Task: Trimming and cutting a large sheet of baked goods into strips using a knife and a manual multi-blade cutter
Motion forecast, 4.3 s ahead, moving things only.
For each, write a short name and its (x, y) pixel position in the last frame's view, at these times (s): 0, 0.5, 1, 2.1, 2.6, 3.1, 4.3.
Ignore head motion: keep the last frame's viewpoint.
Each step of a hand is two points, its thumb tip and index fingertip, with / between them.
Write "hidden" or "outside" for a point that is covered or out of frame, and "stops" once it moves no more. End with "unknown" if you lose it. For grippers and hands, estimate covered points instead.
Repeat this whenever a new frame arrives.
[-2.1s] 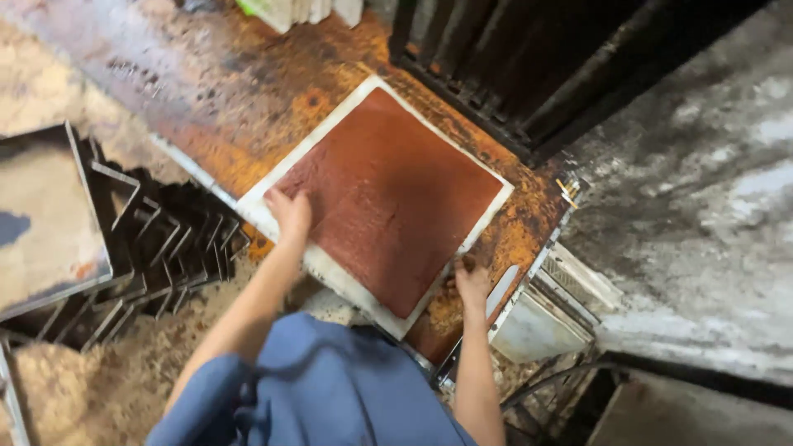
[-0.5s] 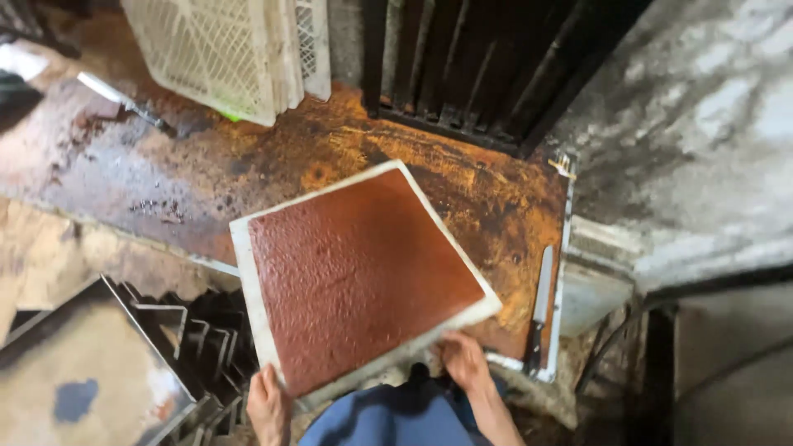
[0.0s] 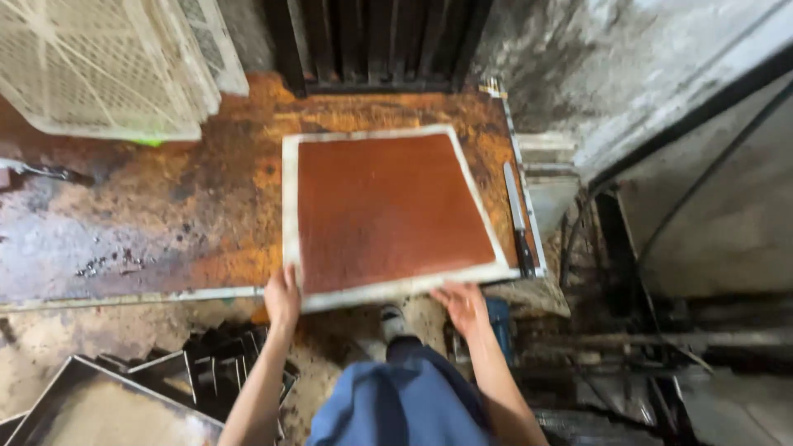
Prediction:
black slatted cutting frame: (384, 43) (384, 43) (384, 43) outside outside (399, 202) (390, 208)
left hand: (288, 268)/(290, 283) (301, 256)/(292, 269) outside outside outside (291, 232)/(296, 219) (313, 288)/(300, 246)
right hand: (447, 290)/(457, 281) (439, 284)/(449, 287) outside unknown

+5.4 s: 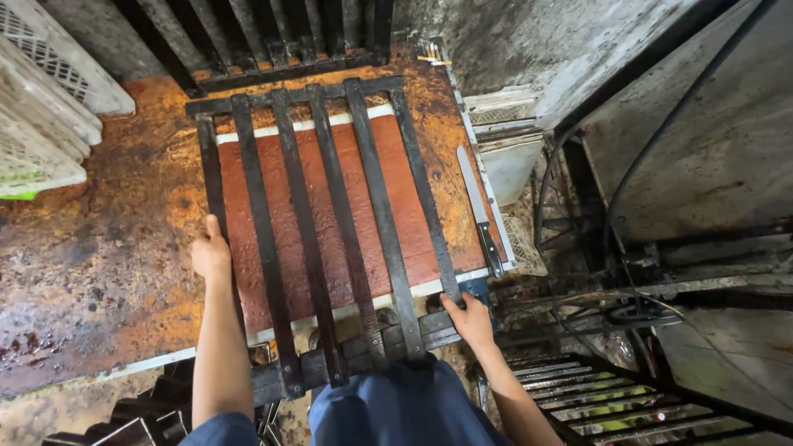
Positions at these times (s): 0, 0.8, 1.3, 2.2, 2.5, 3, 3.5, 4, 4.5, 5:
long knife with black handle: (478, 211) (478, 211) (478, 211) (403, 172) (372, 164) stops
left hand: (213, 215)/(211, 235) (222, 244)/(215, 248) (366, 297)/(357, 258) (384, 294)/(370, 253) (384, 296)/(369, 256) (340, 178)/(336, 149) (346, 153)/(339, 132) stops
right hand: (444, 295)/(457, 301) (446, 294)/(459, 301) (437, 291)/(454, 295) (402, 198)/(406, 175) (364, 172)/(367, 159) (364, 174)/(368, 145) (367, 177)/(371, 150) stops

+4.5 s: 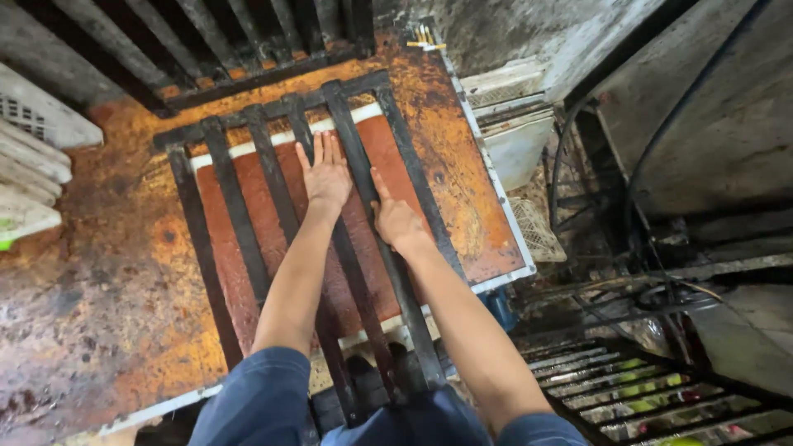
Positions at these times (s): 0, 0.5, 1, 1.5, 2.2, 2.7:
long knife with black handle: (375, 186) (369, 184) (377, 209) (376, 207) (393, 260) (393, 286)
left hand: (342, 163)/(331, 142) (341, 165)/(330, 142) (342, 159)/(331, 138) (396, 316)/(381, 278) stops
right hand: (372, 204)/(373, 173) (368, 204)/(369, 171) (380, 231)/(379, 194) (377, 226)/(378, 191) (390, 280)/(390, 240) (388, 303)/(388, 259)

